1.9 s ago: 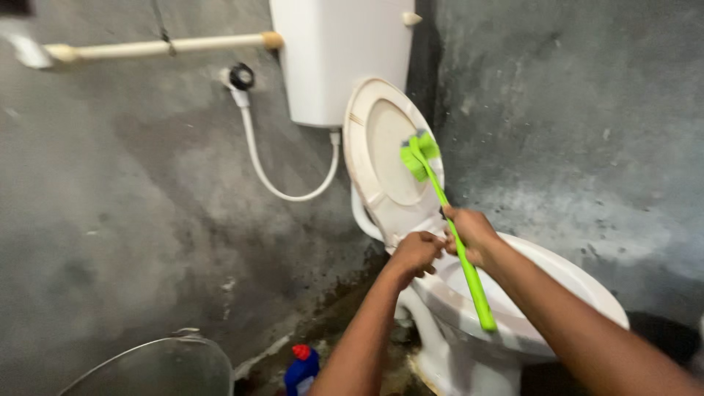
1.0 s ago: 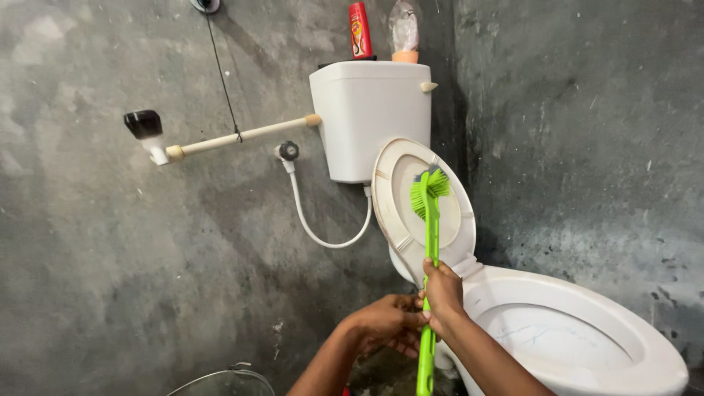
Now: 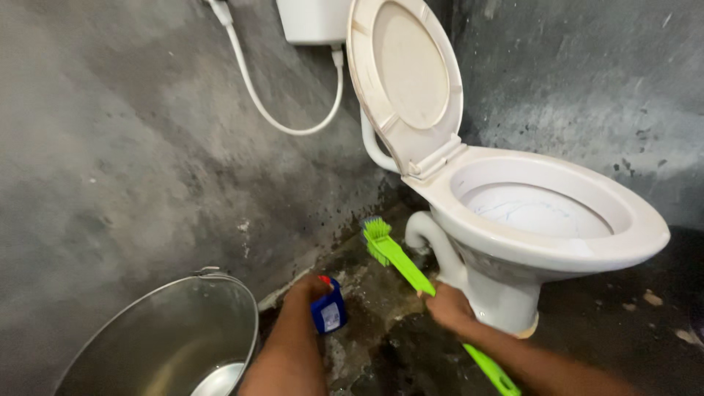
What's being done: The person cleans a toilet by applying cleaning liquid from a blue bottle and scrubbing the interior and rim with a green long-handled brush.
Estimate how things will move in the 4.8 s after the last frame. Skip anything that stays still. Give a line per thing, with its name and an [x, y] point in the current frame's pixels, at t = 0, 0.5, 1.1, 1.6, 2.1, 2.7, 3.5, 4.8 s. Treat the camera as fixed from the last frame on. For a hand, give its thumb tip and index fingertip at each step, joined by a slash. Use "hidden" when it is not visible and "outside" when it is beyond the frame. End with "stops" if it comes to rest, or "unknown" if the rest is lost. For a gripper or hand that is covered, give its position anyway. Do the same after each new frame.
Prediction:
green long-handled toilet brush: [431, 295] [453, 335] [429, 317] [452, 329] stops
blue toilet cleaner bottle: [328, 309] [328, 309] [336, 276] [403, 240] [593, 216] outside [655, 192] [659, 193]
red bottle cap: [326, 282] [326, 282] [332, 256] [395, 198] [534, 129] [648, 101] [591, 90] [578, 104]
left hand: [332, 290]/[319, 286] [334, 277]/[320, 260] [341, 283]/[340, 268] [405, 221]/[408, 213] [505, 127]/[491, 138] [597, 98]/[573, 124] [551, 83]/[546, 98] [541, 108]/[503, 85]
right hand: [420, 292]/[428, 288] [445, 341]/[463, 337] [403, 331]/[411, 310] [405, 273]/[420, 248] [507, 227]/[515, 188] [590, 223]/[602, 171] [543, 213]/[571, 176] [556, 215]/[573, 179]

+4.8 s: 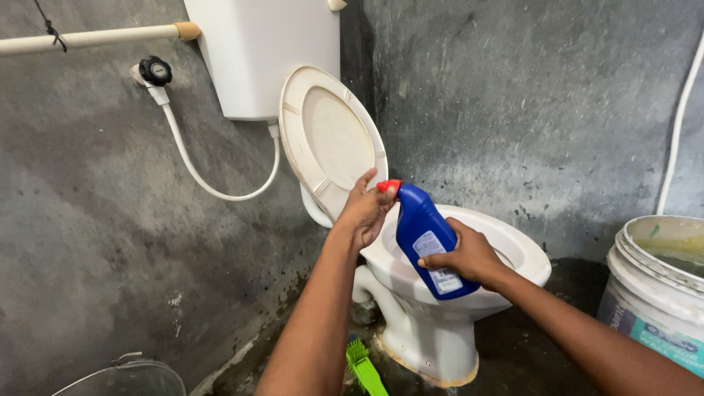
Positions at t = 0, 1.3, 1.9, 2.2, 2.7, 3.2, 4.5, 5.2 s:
blue toilet cleaner bottle: [433, 242] [434, 183] [425, 180] [423, 182] [422, 183] [421, 181] [421, 156] [419, 166]
red bottle cap: [388, 187] hidden [325, 212] [331, 217] [332, 218] stops
left hand: [396, 185]/[375, 169] [326, 208]/[320, 217] [326, 211]/[319, 221] [327, 212]/[322, 221] [328, 211]/[329, 218] [328, 212]/[323, 226] [335, 212]/[339, 216] [331, 211]/[335, 216]
right hand: [422, 265]/[433, 235] [437, 201]/[428, 166] [428, 196]/[418, 161] [428, 198]/[416, 165] [427, 200]/[416, 164] [425, 197]/[414, 161] [425, 168]/[421, 139] [423, 180]/[417, 151]

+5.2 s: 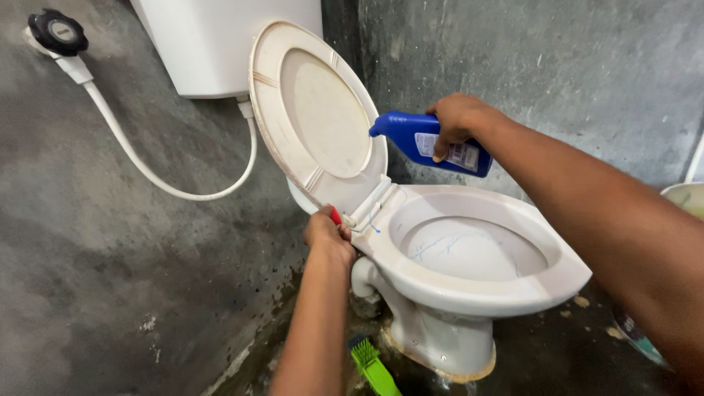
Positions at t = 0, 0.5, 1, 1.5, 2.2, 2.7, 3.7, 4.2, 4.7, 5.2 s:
blue toilet cleaner bottle: [435, 142] [447, 140] [445, 141] [463, 136] [458, 163] [465, 199] [585, 235] [695, 241] outside [565, 157]
red bottle cap: [334, 217] [320, 212] [341, 212] [354, 215] [355, 212] [308, 217] [351, 199] [383, 199] [395, 202] [394, 207]
left hand: [327, 204]/[333, 210] [311, 200]/[317, 205] [335, 201]/[338, 207] [348, 204]/[351, 211] [349, 201]/[353, 206] [300, 205]/[305, 207] [343, 185]/[344, 186] [376, 186]/[377, 190] [391, 188]/[392, 192] [390, 195]/[392, 200]
right hand: [442, 161]/[430, 123] [453, 161]/[440, 116] [451, 161]/[439, 119] [472, 155]/[461, 118] [467, 183]/[453, 147] [477, 222]/[452, 168] [602, 265]/[575, 204] outside/[677, 202] outside [571, 175]/[563, 134]

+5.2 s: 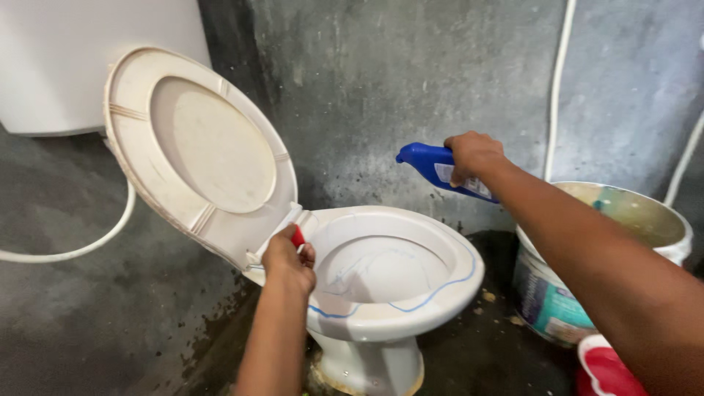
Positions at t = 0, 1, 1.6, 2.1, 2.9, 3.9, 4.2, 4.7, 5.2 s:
blue toilet cleaner bottle: [451, 171] [437, 167] [416, 178] [212, 391] outside [197, 391] outside outside outside
red bottle cap: [297, 235] [290, 234] [256, 223] [189, 274] [183, 310] [191, 313] [209, 326] outside hidden
left hand: [291, 224]/[294, 229] [283, 222]/[288, 227] [245, 210]/[255, 217] [182, 276]/[183, 270] [170, 321]/[179, 293] [200, 312]/[203, 302] [206, 331]/[208, 314] outside outside
right hand: [457, 186]/[447, 150] [450, 181]/[437, 151] [404, 192]/[421, 168] [209, 395]/[223, 358] outside/[200, 359] [193, 393]/[217, 350] outside/[205, 376] outside/[249, 385] outside

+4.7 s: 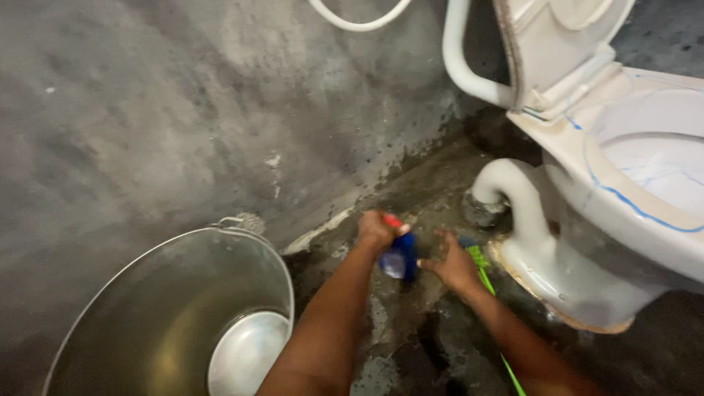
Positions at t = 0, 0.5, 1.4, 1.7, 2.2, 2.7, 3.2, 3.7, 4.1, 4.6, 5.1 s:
green long-handled toilet brush: [492, 297] [501, 341] [692, 285] outside outside outside outside outside outside outside outside
red bottle cap: [392, 222] hidden hidden hidden hidden hidden hidden [375, 238] stops
left hand: [406, 228]/[391, 224] [392, 234]/[375, 213] outside [687, 194]/[632, 209] outside/[687, 160] outside outside outside outside outside outside
right hand: [419, 264]/[441, 232] [514, 372]/[521, 360] [587, 290]/[629, 280] [634, 269]/[645, 261] outside outside outside outside outside outside outside

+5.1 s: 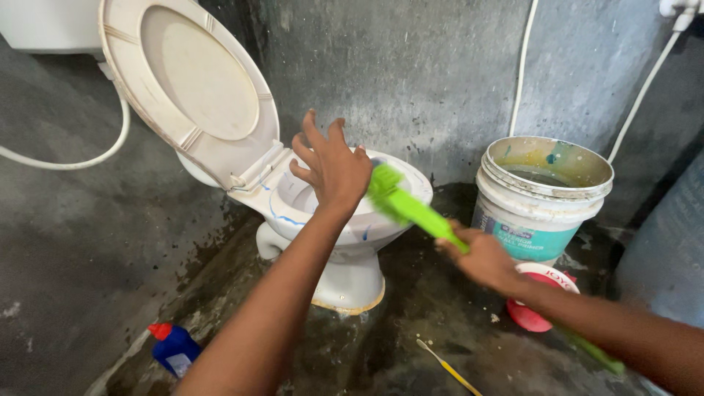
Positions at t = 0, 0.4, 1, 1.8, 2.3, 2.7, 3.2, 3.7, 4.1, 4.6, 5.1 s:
green long-handled toilet brush: [468, 249] [464, 269] [486, 227] [409, 224] [410, 216] [370, 223] [384, 218] [369, 241] [365, 223] [340, 172] [342, 232]
left hand: [360, 154]/[341, 125] [353, 147]/[333, 116] [344, 151]/[322, 119] [262, 129]/[223, 91] [240, 130]/[201, 100] [222, 131]/[182, 103] [226, 135]/[188, 110] [199, 142]/[158, 118] [193, 154]/[154, 131] [184, 153]/[142, 129] [196, 142]/[153, 120]
right hand: [438, 242]/[450, 219] [438, 286]/[415, 251] [469, 244]/[428, 238] [362, 234]/[361, 209] [388, 225]/[385, 205] [332, 233]/[335, 208] [359, 228]/[358, 208] [323, 261]/[300, 233] [303, 228]/[304, 203] [315, 173]/[327, 171] [295, 206]/[306, 206]

